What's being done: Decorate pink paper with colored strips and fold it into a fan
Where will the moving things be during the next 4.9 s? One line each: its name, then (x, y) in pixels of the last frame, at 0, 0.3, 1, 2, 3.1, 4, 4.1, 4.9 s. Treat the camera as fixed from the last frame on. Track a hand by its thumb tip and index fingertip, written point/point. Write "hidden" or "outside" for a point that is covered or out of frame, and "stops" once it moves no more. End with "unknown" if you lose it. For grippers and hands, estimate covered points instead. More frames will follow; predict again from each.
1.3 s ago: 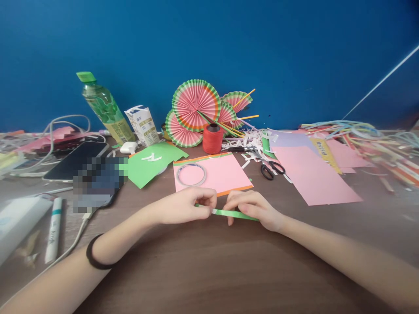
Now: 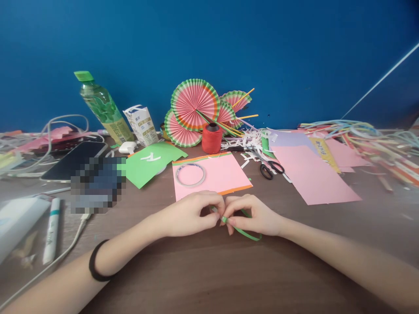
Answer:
green paper strip: (236, 229) (236, 228) (238, 227) (238, 216) (219, 220) (215, 225) (215, 225) (220, 199)
left hand: (215, 215)/(221, 223) (222, 216)/(222, 221) (219, 214)/(222, 221) (152, 155)/(149, 163) (216, 201)/(214, 207) (222, 215)/(221, 231) (219, 220)/(220, 229) (199, 185)/(200, 185)
right hand: (228, 223)/(226, 229) (228, 222)/(227, 230) (226, 220)/(226, 228) (228, 211)/(225, 216) (226, 223)/(222, 228) (228, 228)/(222, 232) (227, 228)/(220, 231) (244, 214)/(237, 215)

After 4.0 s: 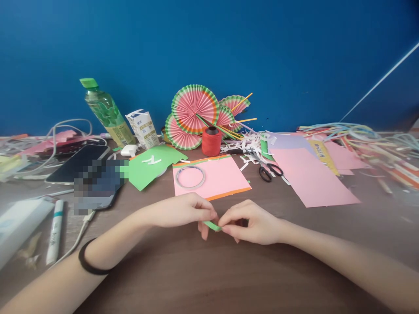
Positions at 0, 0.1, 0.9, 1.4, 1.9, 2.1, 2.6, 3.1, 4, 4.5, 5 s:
green paper strip: (214, 227) (214, 227) (219, 202) (214, 176) (212, 181) (212, 185) (212, 190) (211, 195) stops
left hand: (220, 217)/(219, 233) (217, 221)/(218, 231) (197, 188)/(199, 188) (187, 169)/(191, 164) (185, 185)/(189, 182) (185, 192)/(189, 187) (184, 199)/(187, 197) (185, 200)/(183, 203) (184, 201)/(183, 199) stops
right hand: (226, 229)/(220, 234) (225, 229)/(219, 233) (242, 216)/(235, 218) (240, 187)/(239, 186) (243, 179)/(238, 177) (244, 176)/(241, 177) (241, 182)/(242, 181) (239, 186)/(241, 187) stops

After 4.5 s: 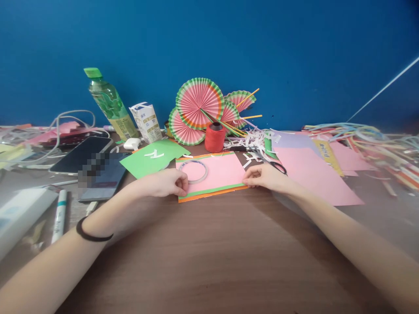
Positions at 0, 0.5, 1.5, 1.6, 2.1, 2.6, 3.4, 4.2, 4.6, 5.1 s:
left hand: (186, 195)/(183, 193) (185, 196)/(183, 195) (185, 197)/(184, 196) (184, 197)/(183, 196) (182, 196)/(182, 195) (183, 198)/(181, 196) (183, 195)/(181, 196) (193, 193)/(194, 199) (187, 196)/(195, 198) (206, 193)/(218, 180)

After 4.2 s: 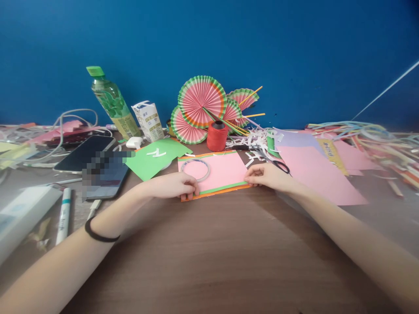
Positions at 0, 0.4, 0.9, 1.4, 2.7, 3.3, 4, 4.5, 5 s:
green paper strip: (215, 189) (215, 189) (218, 189) (222, 188) (223, 188) (226, 188) stops
left hand: (196, 192)/(196, 198) (189, 195)/(197, 196) (208, 191)/(221, 179) (214, 207)/(226, 183) (215, 207)/(225, 184) unknown
right hand: (244, 181)/(246, 182) (244, 181)/(246, 182) (244, 181)/(246, 182) (244, 181)/(247, 182) (245, 181)/(246, 183) (245, 181)/(246, 183) (239, 181)/(247, 183) (235, 184)/(247, 183) (232, 185)/(247, 182)

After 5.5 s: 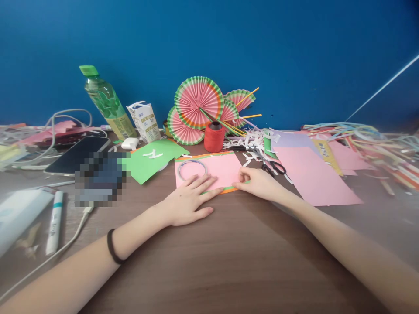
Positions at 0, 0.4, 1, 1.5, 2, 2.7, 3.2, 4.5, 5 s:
green paper strip: (225, 188) (225, 188) (225, 188) (225, 188) (225, 188) (225, 188) (214, 192) (230, 222) (233, 223)
pink paper with orange borders: (213, 174) (213, 174) (213, 174) (213, 174) (213, 174) (213, 174) (213, 174) (225, 198) (228, 200)
thin white tape roll: (192, 171) (192, 171) (192, 171) (192, 171) (192, 171) (192, 171) (178, 166) (172, 170) (172, 170)
right hand: (234, 184)/(245, 184) (241, 182)/(245, 184) (244, 182)/(248, 183) (248, 182)/(254, 182) (248, 175)/(256, 176) (236, 180)/(253, 183) (233, 187)/(242, 182) (229, 193)/(216, 176) (260, 163)/(248, 161)

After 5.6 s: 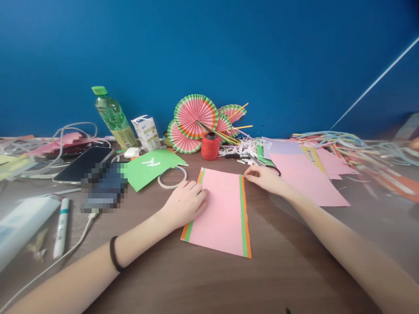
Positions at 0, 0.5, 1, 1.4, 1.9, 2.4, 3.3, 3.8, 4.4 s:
green paper strip: (243, 214) (246, 215) (246, 223) (248, 227) (248, 224) hidden hidden hidden hidden
pink paper with orange borders: (219, 209) (221, 212) (220, 221) (221, 227) (221, 224) (222, 159) (219, 188) stops
left hand: (206, 201)/(205, 195) (207, 203)/(206, 190) (197, 187)/(200, 178) (196, 188)/(201, 184) (197, 179)/(197, 183) (186, 166)/(190, 165) (197, 209)/(191, 214) stops
right hand: (248, 177)/(245, 179) (244, 177)/(240, 175) (240, 185)/(239, 180) (237, 186)/(234, 179) (236, 178)/(239, 177) (260, 171)/(258, 169) (247, 215)/(250, 213) (245, 212)/(250, 216) (244, 216)/(250, 217)

